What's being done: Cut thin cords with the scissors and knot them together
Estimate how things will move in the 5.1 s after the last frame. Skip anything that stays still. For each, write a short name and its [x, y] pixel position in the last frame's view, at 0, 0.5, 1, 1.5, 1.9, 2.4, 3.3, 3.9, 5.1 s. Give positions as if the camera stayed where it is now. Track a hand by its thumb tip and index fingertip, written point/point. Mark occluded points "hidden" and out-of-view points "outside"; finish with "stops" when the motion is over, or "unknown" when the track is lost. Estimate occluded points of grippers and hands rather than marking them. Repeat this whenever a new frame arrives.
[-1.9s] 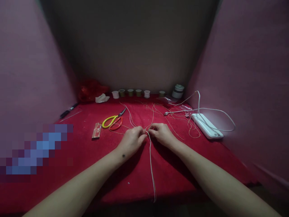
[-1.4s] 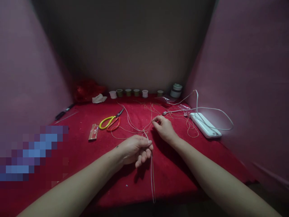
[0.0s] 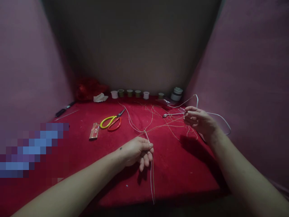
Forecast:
left hand: [153, 146]/[154, 151] [148, 141]/[150, 146] [147, 139]/[151, 142] [148, 140]/[150, 142] [148, 139]/[150, 142] [145, 133]/[145, 137] [148, 137]/[148, 139] [149, 137]/[149, 138] [155, 141]/[156, 138]
right hand: [188, 114]/[186, 111] [167, 130]/[163, 126] [149, 135]/[148, 135] [148, 131]/[147, 132] [148, 131]/[147, 132] [149, 132]/[145, 132] [150, 132]/[147, 134] [150, 132]/[148, 133] [149, 133]/[150, 133]

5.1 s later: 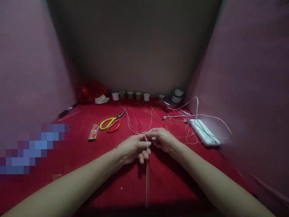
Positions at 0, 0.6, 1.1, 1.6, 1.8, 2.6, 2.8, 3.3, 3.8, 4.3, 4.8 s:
left hand: [151, 144]/[153, 141] [126, 137]/[122, 141] [128, 124]/[125, 130] [142, 134]/[143, 138] [145, 133]/[142, 140] [143, 149]/[140, 152] [146, 150]/[141, 149] [144, 147]/[141, 150] stops
right hand: [146, 135]/[147, 136] [150, 134]/[152, 133] [150, 132]/[150, 132] [148, 136]/[144, 131] [146, 138]/[144, 134] [150, 134]/[151, 136] [150, 134]/[151, 136] [151, 134]/[152, 136] [180, 108]/[180, 112] [183, 109]/[183, 111] [147, 137]/[144, 136]

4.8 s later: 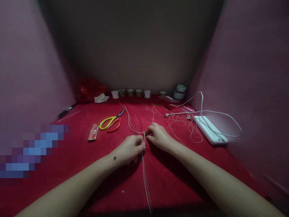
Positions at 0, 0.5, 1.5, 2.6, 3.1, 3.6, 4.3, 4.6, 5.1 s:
left hand: [145, 146]/[143, 149] [145, 147]/[143, 150] [144, 148]/[143, 149] [152, 145]/[155, 135] [138, 160]/[135, 163] [119, 124]/[116, 131] [133, 135]/[129, 138] [139, 134]/[134, 140] [141, 137]/[138, 140]
right hand: [148, 136]/[146, 135] [148, 132]/[147, 134] [146, 132]/[147, 133] [151, 130]/[151, 131] [151, 133]/[152, 133] [152, 132]/[153, 133] [152, 132]/[151, 130] [152, 136]/[149, 134] [148, 137]/[144, 136]

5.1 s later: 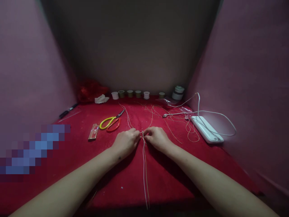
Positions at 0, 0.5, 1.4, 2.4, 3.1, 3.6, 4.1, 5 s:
left hand: [140, 136]/[137, 139] [142, 135]/[138, 137] [150, 147]/[151, 151] [149, 150]/[146, 155] [148, 152]/[146, 157] [146, 138]/[146, 143] [147, 140]/[146, 144] [146, 140]/[145, 144]
right hand: [147, 137]/[142, 135] [144, 137]/[142, 136] [150, 128]/[151, 128] [165, 117]/[167, 118] [189, 103]/[190, 102] [148, 135]/[146, 134] [146, 131]/[146, 132] [146, 132]/[145, 132]

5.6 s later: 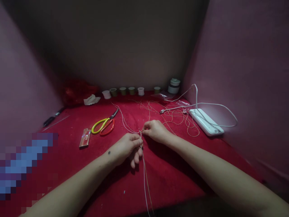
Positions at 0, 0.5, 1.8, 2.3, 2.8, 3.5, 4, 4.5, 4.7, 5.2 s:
left hand: [144, 141]/[143, 145] [146, 143]/[143, 148] [141, 147]/[138, 151] [117, 124]/[114, 130] [138, 132]/[137, 138] [139, 133]/[140, 137] [139, 132]/[136, 133] [150, 148]/[149, 154] [146, 145]/[145, 152] [144, 151]/[139, 158]
right hand: [145, 131]/[143, 132] [147, 133]/[150, 136] [149, 130]/[150, 131] [148, 130]/[150, 128] [148, 133]/[140, 129] [147, 134]/[139, 131] [143, 134]/[143, 136] [144, 133]/[144, 133] [151, 130]/[153, 133] [174, 108]/[175, 108]

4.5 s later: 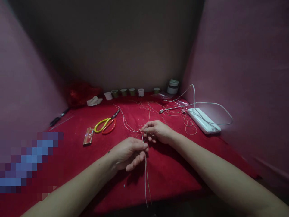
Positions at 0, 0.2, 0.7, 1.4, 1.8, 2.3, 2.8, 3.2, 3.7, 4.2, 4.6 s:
left hand: [148, 145]/[148, 151] [146, 142]/[144, 148] [143, 148]/[138, 154] [141, 149]/[135, 158] [137, 133]/[138, 134] [144, 137]/[143, 141] [144, 139]/[143, 140] [143, 139]/[143, 141] [144, 139]/[144, 140] [143, 138]/[148, 133] [138, 160]/[137, 167]
right hand: [143, 131]/[144, 131] [150, 128]/[152, 131] [172, 108]/[173, 107] [184, 98]/[183, 96] [148, 129]/[145, 129] [144, 133]/[143, 134] [142, 131]/[142, 133] [143, 130]/[142, 132] [144, 132]/[144, 134] [145, 127]/[147, 131] [148, 127]/[146, 130]

